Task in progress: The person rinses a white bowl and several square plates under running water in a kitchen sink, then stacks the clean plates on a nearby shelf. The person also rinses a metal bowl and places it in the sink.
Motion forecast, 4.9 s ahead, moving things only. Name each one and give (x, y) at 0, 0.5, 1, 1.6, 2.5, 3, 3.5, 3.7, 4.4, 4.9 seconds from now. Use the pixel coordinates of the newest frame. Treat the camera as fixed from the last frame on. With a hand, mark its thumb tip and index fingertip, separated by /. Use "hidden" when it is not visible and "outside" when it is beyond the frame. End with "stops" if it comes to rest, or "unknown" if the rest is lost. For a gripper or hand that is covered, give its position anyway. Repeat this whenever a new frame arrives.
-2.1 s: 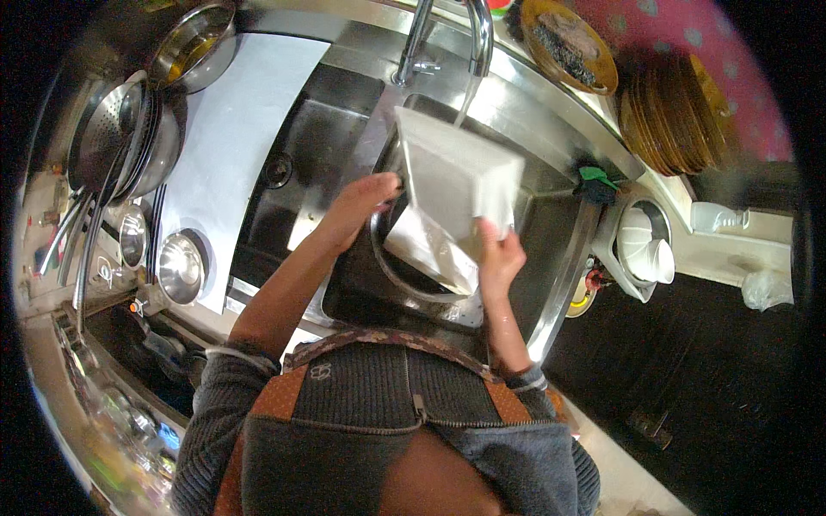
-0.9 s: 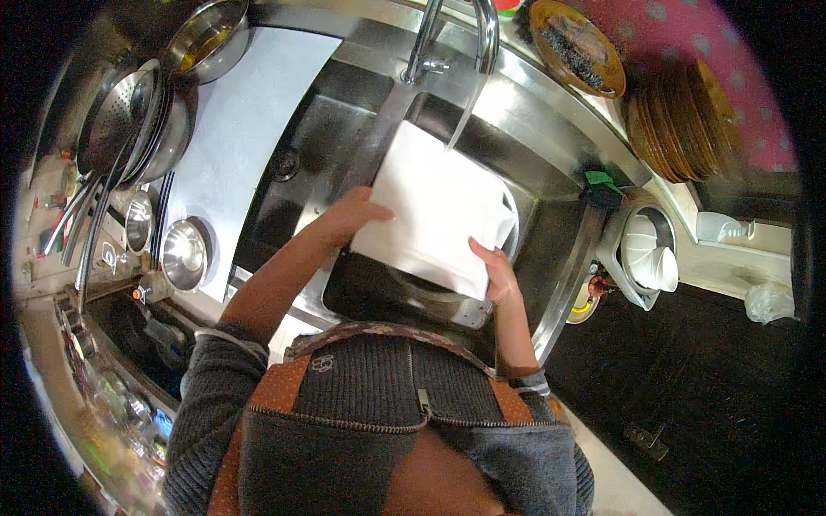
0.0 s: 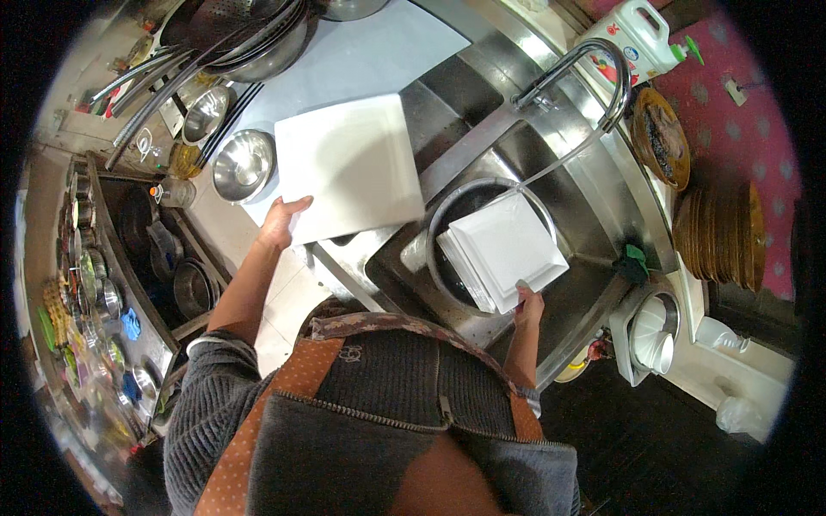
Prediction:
white square plate: (348, 168) (353, 105) (391, 90) (391, 90) (391, 90) (391, 90) (391, 90) (391, 90) hidden hidden
white square plate: (508, 245) (518, 229) (512, 194) (547, 203) (549, 220) (452, 168) (353, 108) (347, 106) (371, 92) (371, 92)
white square plate: hidden hidden hidden (498, 253) (498, 253) (498, 253) (524, 223) (519, 224) (540, 227) (563, 200)
left hand: (310, 197)/(307, 192) (335, 133)/(345, 133) (449, 191)/(452, 197) (507, 172)/(504, 185) (509, 175)/(501, 175) (376, 158)/(375, 151) (304, 132)/(304, 126) (310, 130)/(303, 136) (333, 129)/(311, 121) (480, 211)/(488, 201)
right hand: (521, 284)/(524, 278) (534, 276)/(540, 261) (539, 237)/(535, 230) (547, 242)/(542, 241) (554, 257)/(554, 255) (506, 301)/(486, 305) (518, 285)/(497, 283) (514, 277)/(518, 287) (532, 267)/(539, 260) (541, 240)/(552, 241)

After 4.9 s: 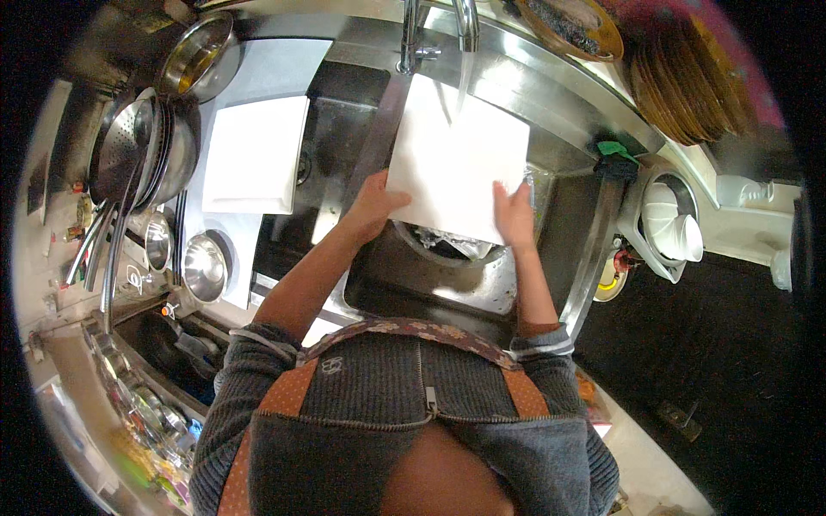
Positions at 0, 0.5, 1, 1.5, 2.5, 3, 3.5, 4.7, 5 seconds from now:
white square plate: (457, 159) (472, 156) (449, 155) (468, 175) (249, 165) (251, 158) stops
white square plate: hidden hidden hidden hidden (467, 193) (477, 181) (442, 171) (477, 157) (447, 184)
white square plate: hidden hidden hidden hidden hidden hidden hidden (437, 218) (450, 206)
left hand: (410, 201)/(416, 185) (399, 159)/(402, 159) (421, 167)/(430, 162) (404, 161)/(408, 169) (248, 206)/(253, 217) (328, 183)/(326, 204) (418, 203)/(422, 196) (402, 145)/(412, 137) (423, 183)/(423, 179)
right hand: (496, 189)/(513, 182) (528, 179)/(514, 179) (466, 207)/(495, 187) (509, 206)/(507, 201) (498, 221)/(503, 217) (513, 221)/(519, 203) (454, 241)/(468, 207) (509, 194)/(514, 185) (497, 211)/(483, 211)

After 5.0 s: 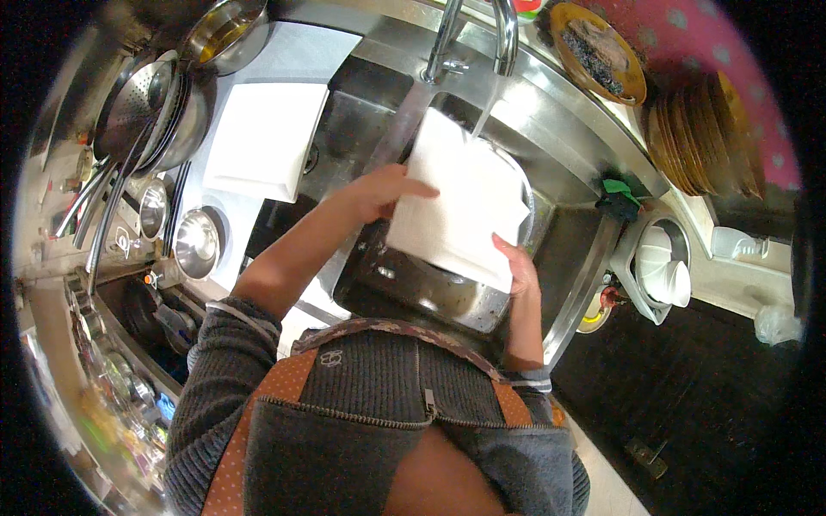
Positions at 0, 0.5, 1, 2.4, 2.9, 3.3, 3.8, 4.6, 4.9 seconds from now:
white square plate: (458, 200) (310, 165) (257, 144) (266, 136) (266, 136) (266, 136) hidden hidden hidden
white square plate: (454, 221) (466, 211) (476, 209) (489, 165) (472, 174) (447, 210) (293, 179) (265, 134) (265, 134)
white square plate: hidden hidden hidden hidden hidden hidden (471, 210) (489, 200) (470, 182)
left hand: (433, 194)/(432, 190) (264, 207)/(269, 196) (258, 182)/(259, 200) (413, 177)/(421, 180) (463, 188)/(475, 180) (418, 194)/(417, 186) (249, 213)/(251, 199) (324, 189)/(330, 207) (415, 223)/(427, 207)
right hand: (498, 233)/(483, 231) (483, 238)/(494, 245) (501, 234)/(510, 222) (548, 195)/(530, 192) (495, 228)/(504, 208) (488, 237)/(480, 233) (481, 246)/(489, 250) (515, 244)/(526, 229) (498, 230)/(507, 216)

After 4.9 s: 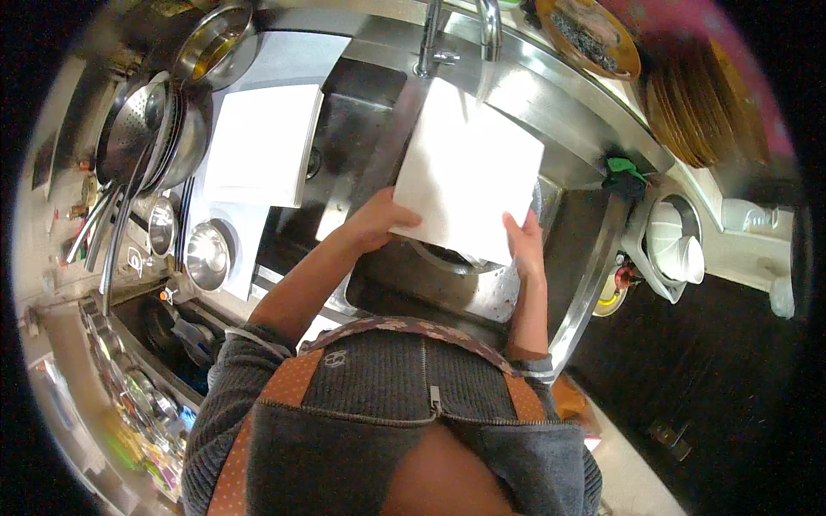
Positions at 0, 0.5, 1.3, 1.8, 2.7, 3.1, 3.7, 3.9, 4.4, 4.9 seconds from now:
white square plate: (467, 172) (482, 173) (450, 174) (468, 179) (269, 167) (253, 155) (257, 146) stops
white square plate: hidden hidden hidden hidden (469, 199) (492, 205) (457, 173) (434, 168) (487, 140) (454, 165)
left hand: (418, 218)/(429, 200) (424, 169)/(415, 166) (441, 174)/(443, 179) (425, 170)/(426, 175) (242, 226)/(242, 219) (263, 201)/(267, 217) (418, 220)/(420, 204) (402, 213)/(413, 197) (395, 160)/(404, 168) (438, 167)/(443, 163)
right hand: (503, 217)/(512, 202) (511, 205)/(509, 205) (473, 227)/(485, 198) (502, 217)/(494, 210) (489, 234)/(495, 239) (527, 230)/(531, 229) (510, 212)/(514, 196) (458, 236)/(477, 194) (547, 179)/(530, 172) (470, 228)/(489, 197)

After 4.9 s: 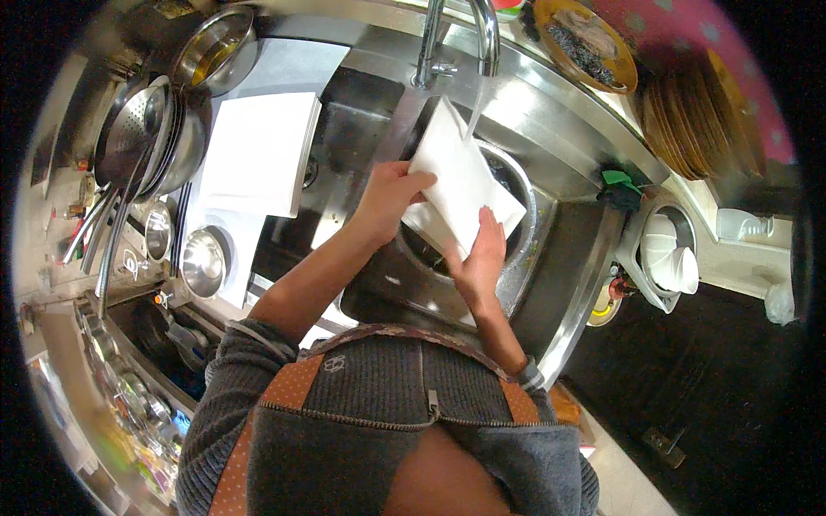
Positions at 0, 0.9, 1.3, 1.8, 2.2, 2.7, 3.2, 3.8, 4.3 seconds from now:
white square plate: (452, 178) (329, 203) (231, 182) (243, 149) stops
white square plate: hidden (467, 211) (466, 211) (480, 203) (472, 179) (483, 165) (484, 193) (474, 174) (438, 175)
left hand: (436, 180)/(441, 176) (267, 223)/(270, 207) (232, 213)/(236, 201) (268, 197)/(273, 215) (419, 209)/(427, 195) (418, 164)/(419, 150) (462, 102)/(473, 103) (429, 202)/(428, 198) (450, 192)/(460, 194)
right hand: (465, 241)/(486, 211) (477, 248)/(489, 251) (486, 243)/(490, 243) (509, 233)/(514, 219) (511, 225)/(517, 211) (516, 204)/(509, 201) (555, 214)/(534, 215) (540, 194)/(522, 193) (464, 233)/(475, 203)

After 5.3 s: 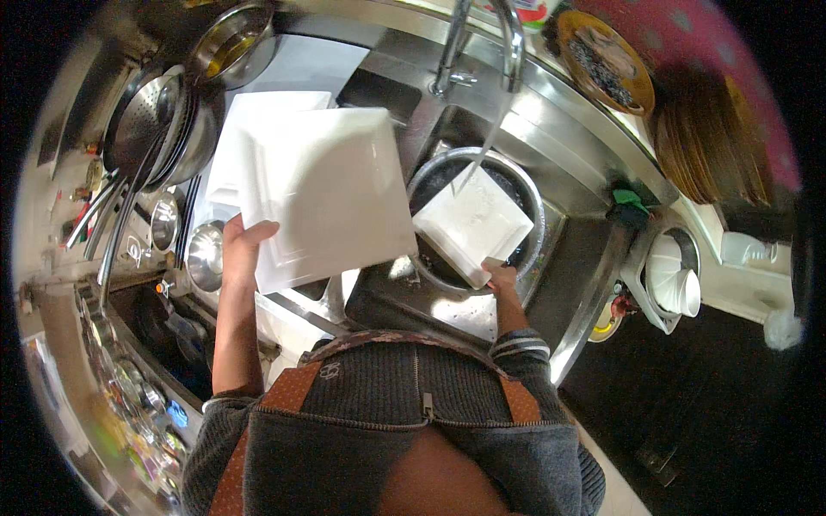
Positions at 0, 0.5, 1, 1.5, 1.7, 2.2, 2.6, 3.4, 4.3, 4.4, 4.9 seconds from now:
white square plate: (325, 196) (265, 156) (269, 149) (269, 149) (269, 149) (269, 149) (269, 149) hidden hidden hidden hidden
white square plate: (474, 223) (489, 219) (491, 190) (461, 176) (505, 173) (472, 177) (499, 197) (269, 174) (273, 143) stops
white square plate: hidden hidden hidden hidden (462, 255) hidden hidden (470, 223) (470, 216) (482, 214) (480, 191)
left hand: (274, 227)/(280, 211) (274, 197)/(276, 210) (395, 216)/(398, 215) (447, 188)/(463, 192) (423, 169)/(427, 178) (441, 193)/(451, 179) (443, 184)/(446, 166) (238, 218)/(234, 204) (376, 244)/(369, 256) (395, 236)/(386, 247) (432, 230)/(437, 219)
right hand: (482, 263)/(490, 264) (520, 247)/(522, 240) (535, 248)/(540, 226) (486, 246)/(498, 228) (562, 215)/(545, 207) (459, 246)/(497, 226) (519, 233)/(519, 227) (481, 260)/(485, 267) (477, 245)/(476, 243) (484, 240)/(486, 236) (496, 241)/(516, 231)

